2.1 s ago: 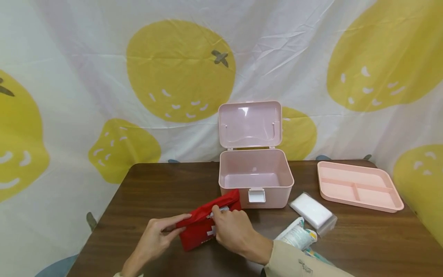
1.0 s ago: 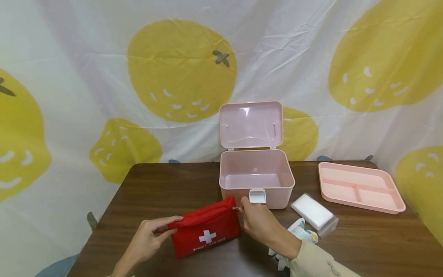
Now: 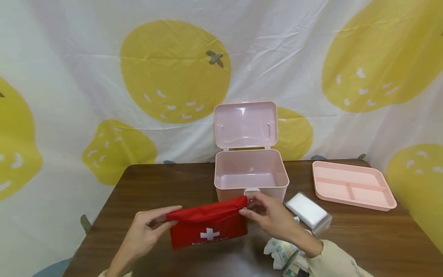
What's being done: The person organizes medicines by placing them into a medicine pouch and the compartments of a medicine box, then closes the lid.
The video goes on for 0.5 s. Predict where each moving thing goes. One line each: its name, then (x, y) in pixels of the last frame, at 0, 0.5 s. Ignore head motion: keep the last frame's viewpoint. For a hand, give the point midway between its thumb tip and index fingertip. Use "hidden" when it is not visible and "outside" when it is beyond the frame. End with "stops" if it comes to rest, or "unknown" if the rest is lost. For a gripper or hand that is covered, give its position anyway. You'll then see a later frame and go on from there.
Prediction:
red first aid pouch: (208, 223) (231, 193)
left hand: (185, 212) (201, 180)
right hand: (242, 205) (264, 178)

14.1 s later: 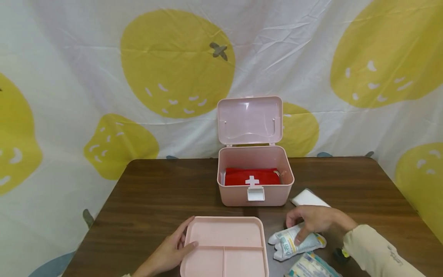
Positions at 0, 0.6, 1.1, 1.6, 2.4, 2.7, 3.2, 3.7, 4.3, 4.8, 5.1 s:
white printed bandage packet: (296, 241) (295, 239) (284, 231) (236, 227) (217, 231) (218, 232) stops
right hand: (292, 231) (291, 228) (282, 219) (240, 220) (219, 222) (220, 222) (220, 224) (225, 222) (249, 218) (283, 230) (292, 245)

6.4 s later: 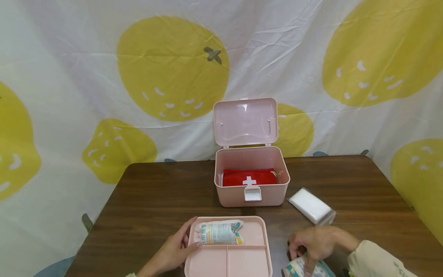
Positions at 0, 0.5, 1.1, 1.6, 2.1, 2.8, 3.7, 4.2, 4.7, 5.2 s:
teal and yellow printed packet: (307, 269) (304, 267) (294, 243) (271, 235) (245, 246) (245, 256) stops
right hand: (301, 262) (299, 255) (288, 229) (268, 223) (244, 234) (244, 244) (242, 248) (245, 242) (253, 226) (287, 199)

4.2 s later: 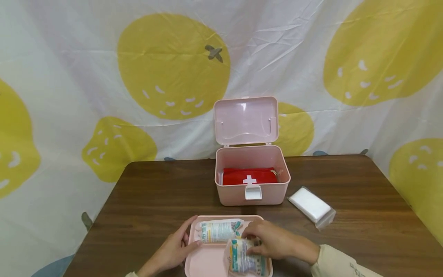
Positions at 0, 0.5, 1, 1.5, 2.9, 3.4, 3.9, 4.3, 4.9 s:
white gauze pad in clear wrap: (311, 206) (311, 206) (311, 206) (310, 207) (297, 218) (282, 228) (269, 225) (256, 225) (233, 233)
right hand: (245, 241) (253, 225) (287, 198) (310, 193) (294, 207) (279, 215) (265, 211) (253, 215) (233, 216)

